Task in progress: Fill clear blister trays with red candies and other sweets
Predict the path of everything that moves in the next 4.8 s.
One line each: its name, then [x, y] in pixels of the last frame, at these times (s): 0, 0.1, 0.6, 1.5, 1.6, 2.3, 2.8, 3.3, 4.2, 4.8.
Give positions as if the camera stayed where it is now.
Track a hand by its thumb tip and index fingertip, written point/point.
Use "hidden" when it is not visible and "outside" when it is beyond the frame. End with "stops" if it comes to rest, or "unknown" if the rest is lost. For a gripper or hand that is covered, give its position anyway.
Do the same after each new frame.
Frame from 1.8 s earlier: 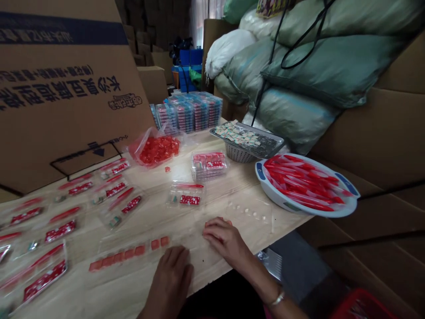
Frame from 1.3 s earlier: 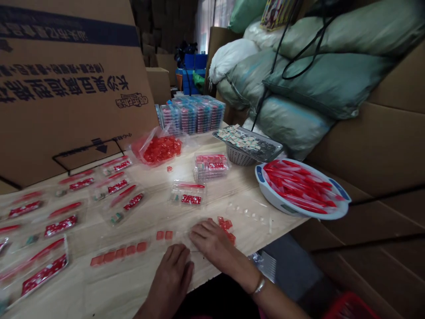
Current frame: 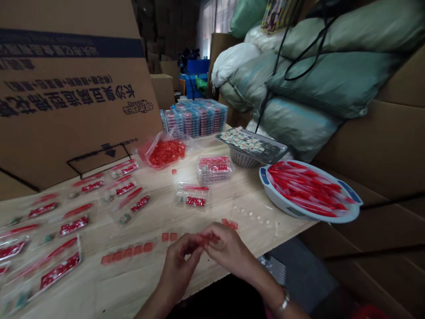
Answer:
red square candy: [201, 239] [200, 259] [181, 283] [175, 239] [181, 238] [181, 238] [181, 238] [181, 238] [181, 238] hidden
red square candy: hidden hidden hidden hidden hidden hidden [199, 255] [195, 273] [189, 276] [190, 238]
left hand: [202, 247]/[203, 244] [202, 262]/[202, 261] [183, 282]/[179, 280] [168, 247]/[176, 241] [171, 244]/[178, 237] [193, 255]/[198, 255] [200, 260]/[198, 257] [195, 274]/[193, 273] [188, 275]/[185, 272] [170, 234]/[175, 225]
right hand: [207, 246]/[201, 242] [205, 264]/[199, 261] [179, 285]/[185, 283] [181, 240]/[179, 242] [193, 234]/[190, 235] [216, 235]/[216, 242] [202, 262]/[193, 259] [198, 272]/[189, 272] [187, 276]/[191, 275] [195, 267]/[188, 252]

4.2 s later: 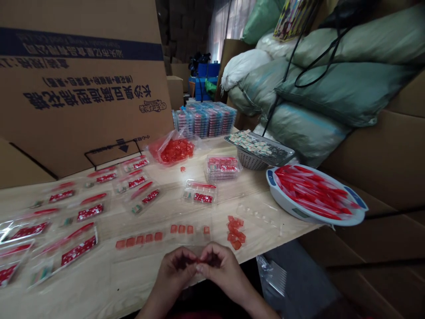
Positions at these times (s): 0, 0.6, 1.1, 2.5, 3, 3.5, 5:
clear blister tray for red square candies: [191, 231] [190, 231] [198, 252] [190, 197] [188, 169] stops
clear tray with red stick and sweets: [200, 193] [200, 193] [200, 193] [190, 202] [187, 172] stops
small bunch of red square candies: [236, 232] [236, 232] [236, 232] [236, 232] [236, 232] [229, 215] [220, 218]
red square candy: [198, 262] [198, 229] hidden hidden hidden hidden hidden
handful of red square candies: hidden hidden hidden hidden hidden [173, 150] [188, 213]
left hand: [198, 260]/[194, 259] [180, 224]/[184, 216] [183, 258]/[187, 230] [187, 173]/[186, 168] [176, 159]/[173, 156] [177, 157]/[178, 154] [226, 229]/[219, 238]
right hand: [197, 261]/[200, 261] [202, 257]/[197, 242] [224, 272]/[217, 275] [198, 210]/[190, 193] [196, 189]/[189, 174] [211, 242]/[211, 220] [220, 236]/[220, 233]

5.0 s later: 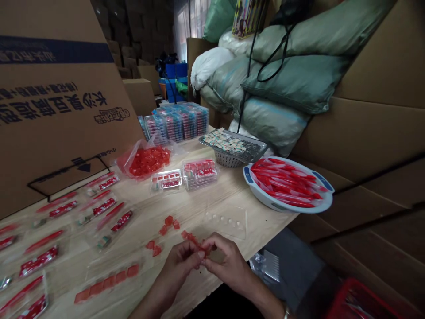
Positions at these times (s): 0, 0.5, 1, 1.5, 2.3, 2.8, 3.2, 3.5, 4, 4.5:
small bunch of red square candies: [192, 241] [192, 241] [192, 241] [168, 228] [197, 255] stops
red square candy: [205, 252] [210, 213] stops
red square candy: hidden hidden hidden hidden [189, 270] [211, 270] [245, 225] stops
red square candy: hidden hidden hidden hidden hidden hidden hidden hidden [223, 255] [221, 264]
left hand: [207, 249]/[201, 260] [169, 227]/[172, 226] [177, 227]/[181, 225] [157, 245]/[160, 240] [189, 271]/[189, 262] [218, 277]/[214, 280] [207, 245]/[206, 239] [202, 247]/[207, 254] [233, 266]/[223, 258] [233, 272]/[224, 265]
right hand: [202, 257]/[202, 254] [210, 217]/[209, 221] [201, 239]/[195, 242] [172, 234]/[172, 233] [190, 274]/[190, 276] [215, 288]/[210, 278] [241, 224]/[241, 227] [241, 225]/[241, 228] [222, 262]/[221, 256] [223, 269]/[228, 265]

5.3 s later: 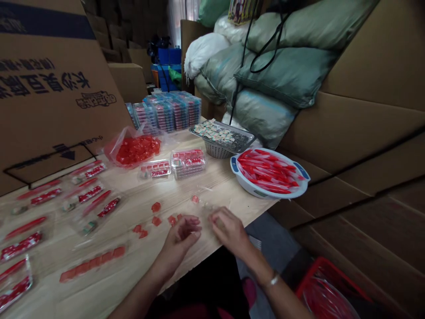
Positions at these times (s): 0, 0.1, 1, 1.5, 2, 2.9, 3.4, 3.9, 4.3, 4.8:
red square candy: [212, 218] [217, 208] hidden hidden hidden hidden hidden hidden [215, 214] [215, 214]
left hand: [200, 232]/[196, 223] [185, 222]/[183, 215] [175, 217]/[181, 221] [211, 215]/[217, 221] [212, 216]/[216, 218] [209, 215]/[212, 219] [193, 211]/[198, 204] [153, 212]/[155, 206] [159, 218]/[164, 213] [162, 227]/[170, 220]
right hand: [214, 223]/[211, 227] [216, 212]/[214, 215] [219, 215]/[212, 211] [221, 216]/[214, 215] [220, 217]/[213, 215] [220, 216]/[213, 215] [221, 217]/[217, 217] [216, 217]/[211, 214] [172, 220]/[171, 224] [173, 220]/[169, 223]

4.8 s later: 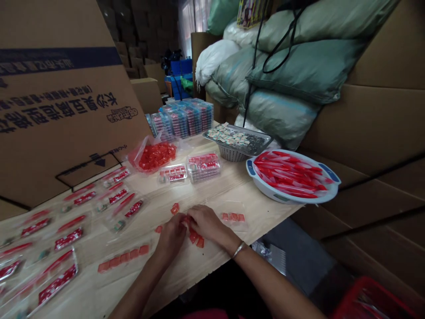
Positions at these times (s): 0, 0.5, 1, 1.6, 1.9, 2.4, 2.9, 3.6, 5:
clear blister tray for red square candies: [227, 217] [227, 217] [227, 217] [227, 217] [227, 217] [227, 217] [242, 219] [172, 222] [154, 189]
clear tray with red stick and sweets: [126, 213] [126, 213] [126, 213] [126, 213] [126, 213] [126, 212] [147, 207] [147, 207] [154, 196]
red square candy: [209, 213] [209, 213] [209, 213] [209, 213] [209, 213] [209, 213] [221, 217] hidden hidden
red square candy: [185, 222] [190, 231] [209, 244] [210, 246] [217, 223] hidden hidden hidden hidden
left hand: [181, 228]/[189, 222] [194, 234]/[192, 232] [207, 250]/[213, 250] [212, 245]/[210, 248] [209, 240]/[214, 231] [146, 210]/[143, 204] [181, 219]/[183, 210] [157, 228]/[166, 219] [112, 215]/[118, 214]
right hand: [191, 222]/[188, 224] [195, 237]/[191, 234] [215, 250]/[210, 248] [209, 251]/[213, 249] [215, 229]/[219, 231] [220, 219]/[217, 224] [239, 246]/[236, 218] [187, 219]/[173, 217] [158, 206]/[154, 189]

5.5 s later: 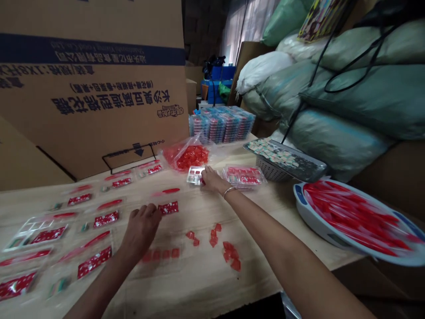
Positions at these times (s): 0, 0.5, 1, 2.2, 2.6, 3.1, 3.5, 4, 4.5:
clear blister tray for red square candies: [157, 255] [157, 255] [158, 259] [242, 246] [234, 239] [210, 193] [199, 174] [203, 174] [203, 174]
clear tray with red stick and sweets: [163, 205] [221, 302] [239, 248] [239, 248] [236, 250] [211, 203] [200, 179] stops
small bunch of red square candies: [231, 255] [240, 256] [262, 225] stops
red square candy: hidden hidden hidden hidden hidden [194, 232] [194, 232] [206, 237] outside
left hand: [155, 217]/[159, 220] outside [185, 262]/[189, 248] [221, 244]/[219, 226] [215, 239]/[220, 237] unknown
right hand: [204, 187]/[201, 175] [241, 260]/[236, 257] [266, 232]/[259, 227] [262, 248]/[261, 229] [243, 266]/[241, 238] [222, 215]/[220, 196] [210, 188]/[207, 174] [207, 246]/[204, 246] outside

